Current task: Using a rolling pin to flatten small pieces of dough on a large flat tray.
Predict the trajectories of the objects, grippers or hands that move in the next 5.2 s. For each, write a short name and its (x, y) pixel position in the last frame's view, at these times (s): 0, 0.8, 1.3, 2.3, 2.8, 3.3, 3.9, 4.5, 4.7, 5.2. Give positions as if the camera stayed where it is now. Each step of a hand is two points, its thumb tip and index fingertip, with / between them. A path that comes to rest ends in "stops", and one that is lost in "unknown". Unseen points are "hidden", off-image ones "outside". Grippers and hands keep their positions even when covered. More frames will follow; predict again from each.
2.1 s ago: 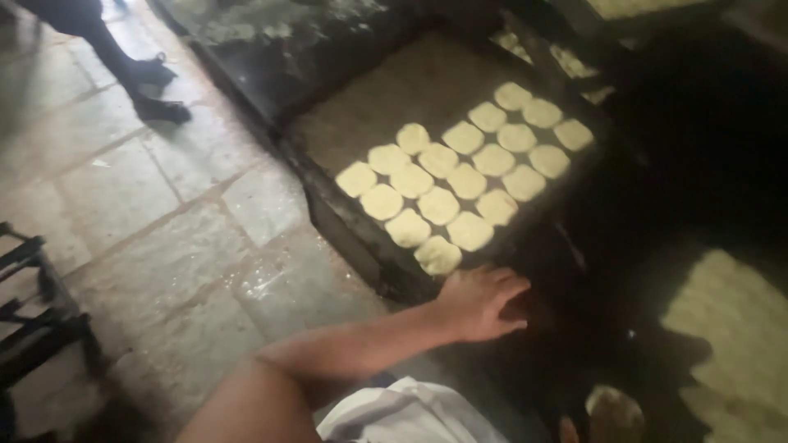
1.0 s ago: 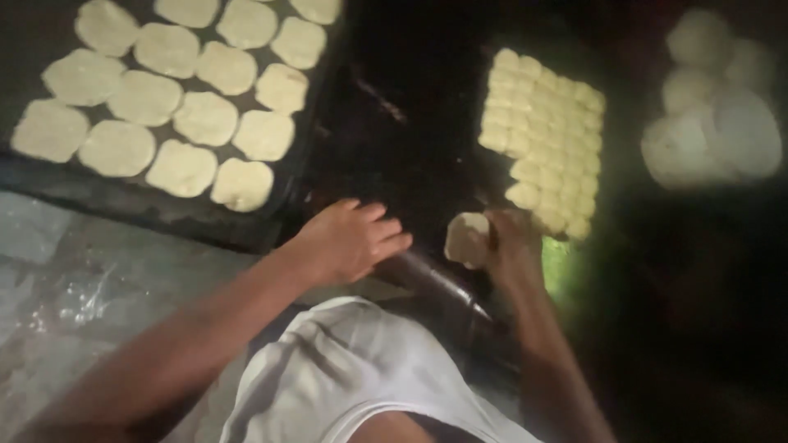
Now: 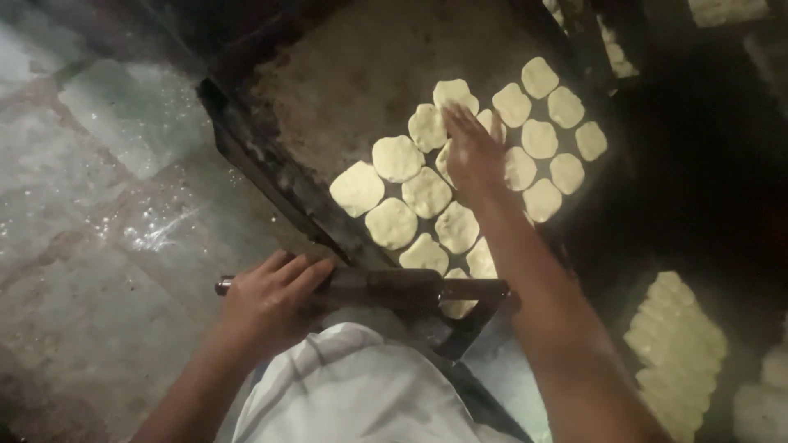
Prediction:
dark wooden rolling pin: (367, 289) (515, 352) (558, 369) (560, 431) (499, 392) (378, 303) (411, 293) (523, 350) (552, 351) (587, 427)
pale dough piece: hidden hidden (594, 428) (599, 426) (566, 418) (490, 68) (477, 75) stops
left hand: (328, 311)/(331, 263) (470, 345)/(502, 313) (521, 376)/(542, 342) (531, 422)/(558, 392) (452, 392)/(486, 355) (341, 323)/(351, 274) (380, 303)/(393, 260) (491, 353)/(511, 319) (521, 361)/(536, 324) (566, 419)/(572, 382)
right hand: (464, 137)/(455, 111) (645, 368)/(656, 354) outside/(623, 431) outside (576, 419)/(582, 406) (505, 98)/(501, 73) (591, 291)/(584, 278) outside/(663, 427) outside/(627, 433) outside

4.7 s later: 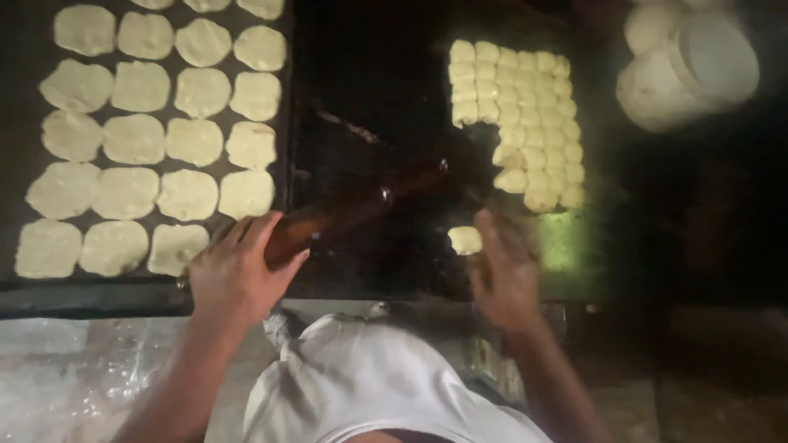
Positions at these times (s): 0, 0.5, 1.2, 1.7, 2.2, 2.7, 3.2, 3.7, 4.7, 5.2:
dark wooden rolling pin: (323, 219) (441, 244) (401, 292) (165, 299) (90, 324) (170, 289) (248, 250) (326, 217) (440, 259) (330, 302)
pale dough piece: (464, 240) (461, 243) (457, 247) (261, 190) outside outside stops
left hand: (302, 252)/(276, 213) (417, 254)/(407, 218) (359, 305)/(382, 260) (142, 344)/(97, 299) (77, 364)/(32, 327) (148, 330)/(112, 286) (262, 274)/(236, 226) (335, 241)/(317, 197) (407, 269)/(413, 226) (278, 332)/(283, 279)
right hand: (473, 262)/(473, 220) (538, 231)/(534, 225) (474, 240)/(472, 217) (283, 160)/(283, 155) (128, 6)/outside (401, 141)/(391, 128) (231, 157)/(217, 153) (365, 189)/(357, 182) (524, 243)/(518, 236) (457, 242)/(461, 223)

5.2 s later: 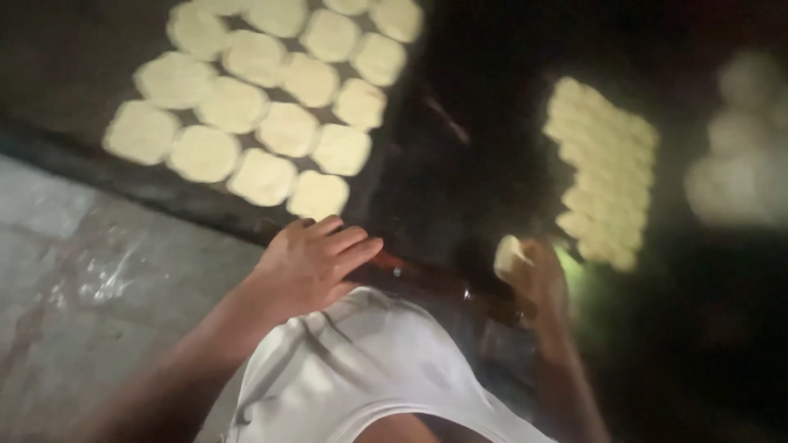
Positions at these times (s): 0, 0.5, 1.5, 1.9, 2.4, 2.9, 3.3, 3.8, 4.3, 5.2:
dark wooden rolling pin: (412, 278) (221, 250) (201, 219) (330, 212) (443, 204) (523, 238) (474, 268) (356, 263) (148, 265) (356, 228)
pale dough piece: (510, 256) (238, 153) (80, 107) stops
pale dough piece: hidden hidden hidden (578, 153) (522, 268) (517, 260) (517, 260) (497, 249) (71, 26) (109, 49)
left hand: (352, 289)/(376, 241) (179, 284)/(141, 233) (172, 253)/(140, 206) (294, 238)/(284, 188) (409, 225)/(409, 182) (512, 235)/(505, 198) (446, 267)/(474, 246) (297, 289)/(296, 234) (119, 295)/(71, 256) (305, 239)/(310, 190)
right hand: (511, 262)/(521, 245) (267, 132)/(255, 108) (402, 114)/(392, 101) (586, 168)/(586, 148) (495, 301)/(530, 263) (609, 261)/(605, 257) (552, 288)/(553, 274) (516, 249)/(511, 241) (88, 68)/(71, 52) (567, 232)/(580, 212)

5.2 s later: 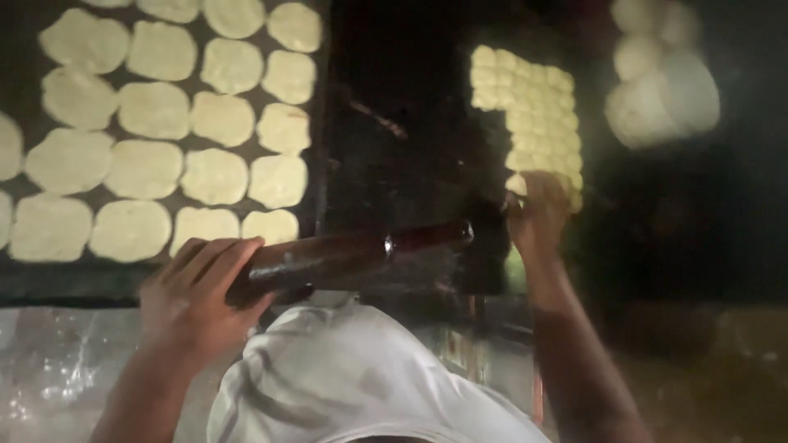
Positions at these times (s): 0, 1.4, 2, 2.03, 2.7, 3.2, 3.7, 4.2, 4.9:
dark wooden rolling pin: (314, 262) (470, 254) (366, 299) (343, 301) (94, 339) (116, 304) (261, 264) (386, 240) (480, 202)
pale dough piece: (517, 186) (498, 250) (484, 253) (483, 254) outside outside stops
pale dough piece: hidden hidden hidden hidden hidden hidden (533, 190) (487, 230) (484, 222)
left hand: (268, 288)/(257, 242) (464, 257)/(452, 214) (317, 338)/(328, 280) (305, 338)/(307, 281) (85, 387)/(16, 357) (93, 357)/(34, 324) (227, 298)/(198, 255) (360, 269)/(347, 229) (466, 204)/(446, 181)
right hand: (512, 197)/(518, 177) (550, 246)/(544, 241) (495, 252)/(501, 243) (496, 251)/(503, 239) outside (82, 96)/(68, 93) (528, 206)/(527, 185) (498, 243)/(513, 215) (555, 197)/(549, 196)

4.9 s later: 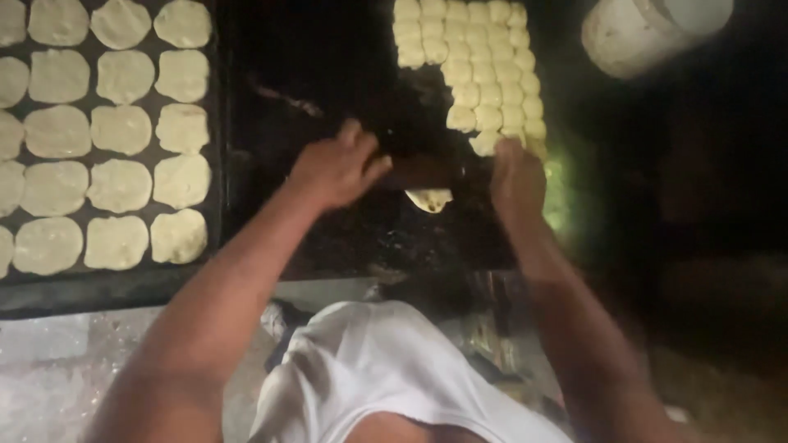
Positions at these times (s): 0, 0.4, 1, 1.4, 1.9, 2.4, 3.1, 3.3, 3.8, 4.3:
dark wooden rolling pin: (412, 172) (394, 212) (153, 291) (16, 344) (23, 313) (180, 252) (320, 187) (351, 199) (403, 218) (298, 272)
pale dough piece: (428, 198) (428, 198) (330, 194) outside outside stops
pale dough piece: hidden hidden hidden hidden hidden (463, 144) (422, 211) (421, 212) (421, 212) (418, 219)
left hand: (386, 177)/(369, 155) (364, 234)/(369, 187) (128, 339)/(84, 294) (16, 385)/outside (18, 357)/outside (144, 283)/(120, 240) (296, 220)/(272, 183) (333, 217)/(319, 175) (375, 225)/(371, 179) (240, 308)/(248, 252)
right hand: (503, 153)/(500, 153) (482, 197)/(477, 191) (349, 190)/(334, 172) outside (13, 102)/(22, 101) (469, 153)/(464, 134) (410, 253)/(419, 211) (446, 239)/(444, 220) (498, 200)/(495, 194) (439, 201)/(440, 197)

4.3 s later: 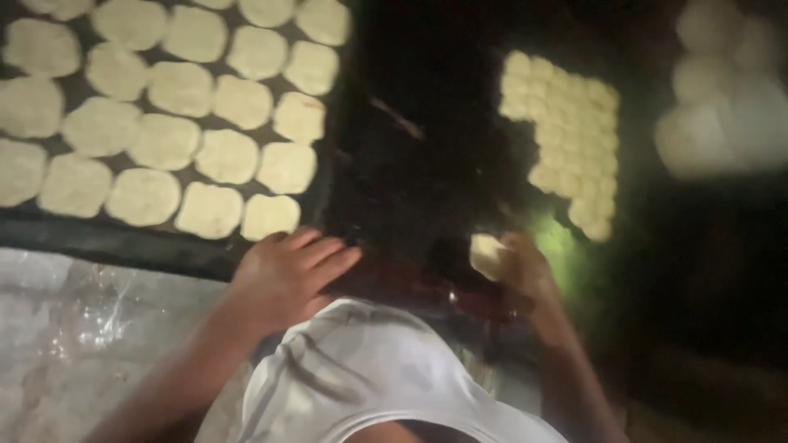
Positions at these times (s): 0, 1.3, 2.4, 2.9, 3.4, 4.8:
dark wooden rolling pin: (394, 282) (80, 257) (390, 239) (392, 227) (440, 242) (194, 265)
pale dough piece: (488, 255) outside stops
pale dough piece: hidden hidden hidden (476, 262) (488, 269) (294, 168)
left hand: (327, 301)/(356, 251) (55, 300)/(8, 256) (345, 257)/(347, 213) (362, 258)/(344, 215) (420, 263)/(424, 217) (156, 307)/(116, 256)
right hand: (504, 242)/(505, 238) outside (489, 223)/(488, 209) (501, 271)/(494, 243) (519, 296)/(514, 281) (350, 149)/(346, 137)

